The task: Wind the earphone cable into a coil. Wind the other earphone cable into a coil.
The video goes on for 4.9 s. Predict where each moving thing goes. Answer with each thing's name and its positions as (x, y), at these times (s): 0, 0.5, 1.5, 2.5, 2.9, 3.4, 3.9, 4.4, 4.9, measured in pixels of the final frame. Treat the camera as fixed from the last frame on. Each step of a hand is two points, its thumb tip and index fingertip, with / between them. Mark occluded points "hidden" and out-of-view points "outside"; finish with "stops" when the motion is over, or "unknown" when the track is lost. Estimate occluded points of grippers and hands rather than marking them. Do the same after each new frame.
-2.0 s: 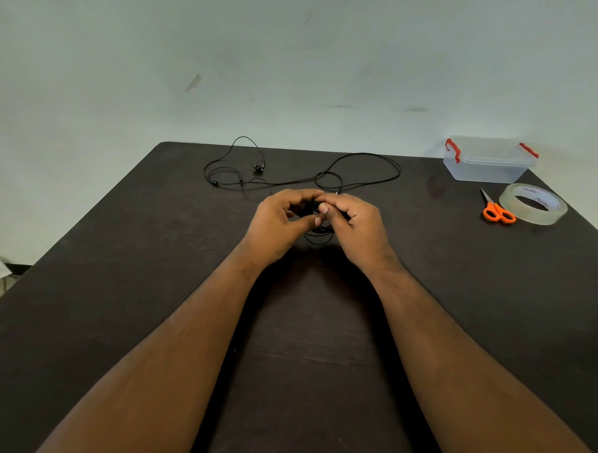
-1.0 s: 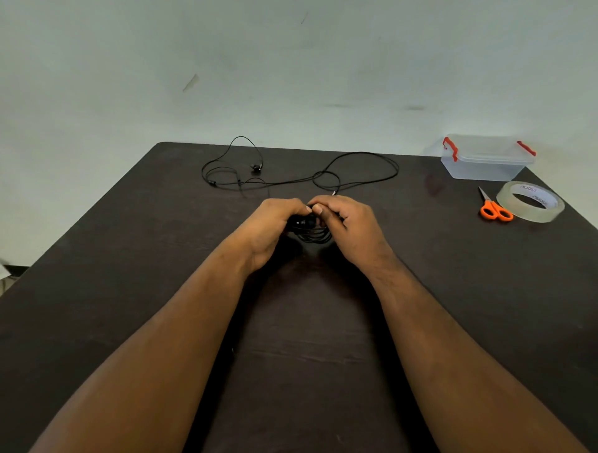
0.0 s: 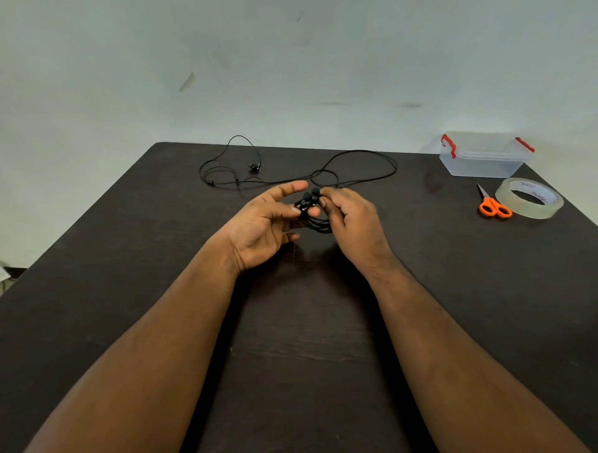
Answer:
black wired earphones: (314, 211) (317, 215) (355, 242) (399, 254) (391, 249) (385, 253) stops
black wired earphones: (291, 179) (291, 179) (291, 179) (291, 179) (291, 179) (291, 179) (294, 179) (263, 189) (267, 191)
left hand: (301, 213)/(311, 185) (302, 213)/(311, 185) (340, 240)/(353, 219) (393, 268)/(399, 229) (383, 251)/(383, 213) (264, 209)/(262, 197) (245, 201)/(246, 191) (266, 195)/(264, 170) (260, 193)/(265, 200)
right hand: (324, 198)/(318, 193) (327, 198)/(317, 193) (362, 226)/(359, 221) (401, 266)/(395, 249) (395, 265)/(399, 240) (309, 219)/(314, 205) (331, 185)/(340, 181) (277, 198)/(269, 192) (288, 202)/(264, 188)

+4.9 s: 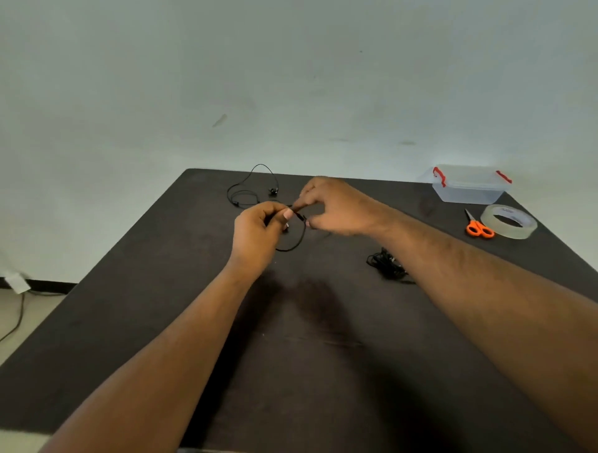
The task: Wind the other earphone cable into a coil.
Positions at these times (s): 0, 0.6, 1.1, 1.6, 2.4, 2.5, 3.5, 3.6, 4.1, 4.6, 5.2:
black wired earphones: (290, 210) (301, 192) (281, 175) (280, 207) (316, 200) (304, 225) (306, 243) (307, 243) (288, 252) (302, 234) (300, 243)
left hand: (288, 211)/(291, 217) (271, 186)/(270, 202) (234, 164)/(234, 172) (301, 177)/(294, 190) (254, 205)/(252, 212) (269, 216)/(264, 222) (245, 252)/(245, 255) (249, 249)/(249, 252) (273, 253)/(274, 254) (265, 240)/(266, 241) (264, 243)/(266, 242)
right hand: (310, 219)/(290, 207) (361, 163)/(356, 165) (432, 164)/(425, 168) (294, 189)/(293, 181) (402, 201)/(399, 179) (380, 212)/(379, 169) (393, 239)/(389, 234) (391, 241)/(387, 232) (282, 260)/(279, 245) (340, 229)/(342, 231) (305, 251)/(315, 204)

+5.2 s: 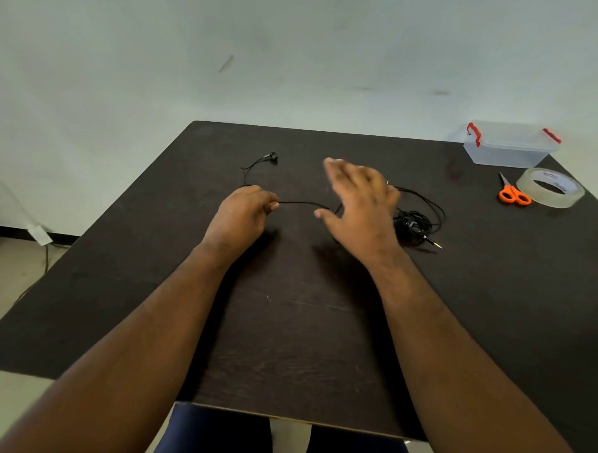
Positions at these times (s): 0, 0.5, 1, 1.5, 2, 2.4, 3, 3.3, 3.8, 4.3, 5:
black wired earphones: (311, 204) (300, 208) (309, 188) (310, 185) (304, 209) (306, 190) (307, 191) (302, 190) (306, 198) (304, 205) (285, 184)
left hand: (272, 201)/(273, 200) (293, 213)/(296, 206) (258, 187)/(261, 191) (228, 181)/(234, 188) (281, 205)/(284, 202) (241, 177)/(242, 179) (215, 181)/(215, 181) (200, 177)/(202, 179) (257, 200)/(251, 158) (281, 199)/(289, 197) (161, 181)/(174, 178)
right hand: (315, 211)/(329, 158) (304, 210)/(298, 208) (352, 188)/(346, 188) (370, 188)/(363, 187) (295, 214)/(293, 201) (332, 190)/(330, 193) (346, 192)/(348, 194) (343, 194)/(345, 195) (317, 198)/(319, 202) (309, 208)/(308, 208) (360, 191)/(359, 196)

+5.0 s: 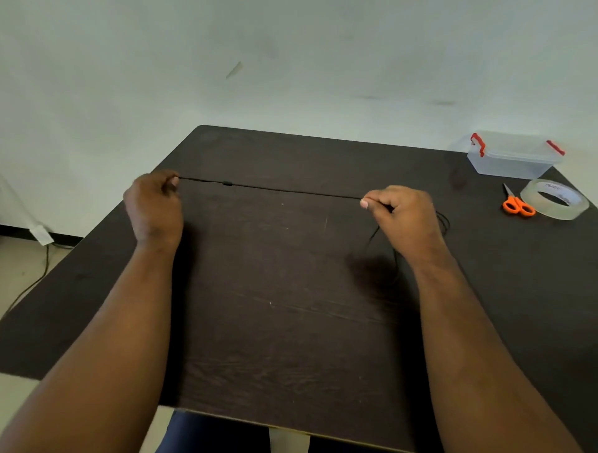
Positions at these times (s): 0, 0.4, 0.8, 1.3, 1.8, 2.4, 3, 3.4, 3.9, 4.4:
black wired earphones: (290, 191) (324, 203) (295, 198) (276, 192) (275, 194) (272, 192) (237, 195) (245, 185) (247, 192) (235, 183)
left hand: (166, 184)/(179, 182) (308, 213)/(318, 187) (275, 192)/(278, 188) (214, 177)/(219, 181) (308, 215)/(312, 207) (206, 186)/(213, 188) (308, 209)/(311, 210) (196, 171)/(201, 173) (211, 178)/(212, 160) (282, 196)/(284, 190)
right hand: (364, 199)/(364, 204) (338, 206)/(336, 206) (330, 208)/(322, 206) (349, 202)/(341, 201) (315, 212)/(312, 213) (344, 197)/(341, 197) (313, 207)/(312, 208) (346, 188)/(343, 191) (344, 197)/(344, 203) (317, 223)/(316, 227)

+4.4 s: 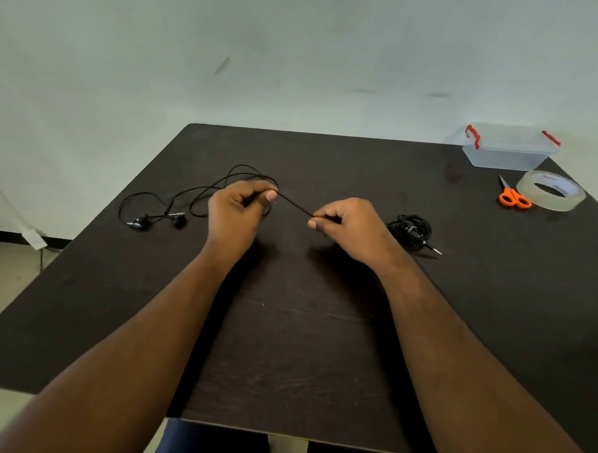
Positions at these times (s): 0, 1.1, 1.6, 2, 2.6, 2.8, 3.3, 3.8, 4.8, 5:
black wired earphones: (224, 182) (211, 201) (213, 201) (233, 201) (222, 196) (232, 198) (225, 193) (314, 205) (318, 210) (297, 215)
left hand: (273, 195)/(275, 188) (298, 217)/(292, 216) (295, 206)/(300, 213) (304, 220)/(310, 219) (288, 199)/(290, 208) (291, 213)/(300, 218) (289, 210)/(286, 211) (303, 221)/(312, 212) (300, 223)/(302, 214) (283, 208)/(282, 203)
right hand: (309, 222)/(309, 225) (303, 238)/(298, 227) (308, 218)/(283, 220) (328, 182)/(320, 168) (292, 231)/(276, 239) (319, 196)/(295, 189) (299, 229)/(294, 236) (353, 164)/(339, 148) (332, 179)/(324, 166) (307, 223)/(308, 233)

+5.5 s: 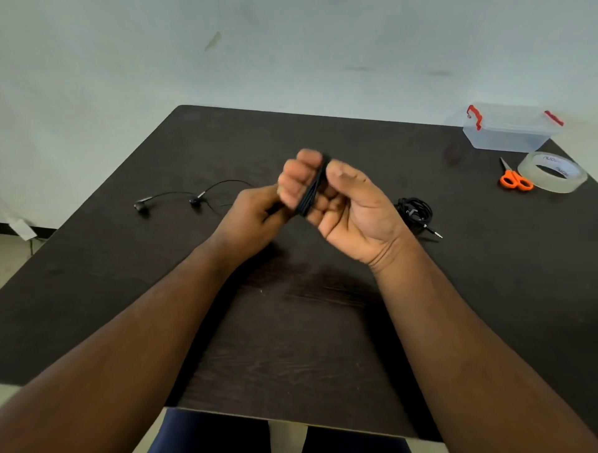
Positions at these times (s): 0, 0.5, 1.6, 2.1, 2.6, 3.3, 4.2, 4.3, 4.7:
black wired earphones: (310, 191) (300, 190) (317, 167) (296, 215) (295, 220) (299, 213) (285, 201) (289, 201) (290, 200)
left hand: (296, 204)/(301, 206) (294, 202)/(289, 199) (305, 200)/(305, 207) (286, 184)/(286, 187) (286, 189)/(294, 180) (294, 202)/(305, 189) (274, 192)/(286, 181) (282, 194)/(290, 185) (283, 191)/(289, 192)
right hand: (325, 171)/(296, 160) (303, 194)/(296, 194) (310, 176)/(301, 172) (296, 208)/(287, 228) (297, 199)/(292, 217) (296, 193)/(286, 209) (293, 195)/(283, 176) (297, 189)/(288, 175) (302, 181)/(292, 165)

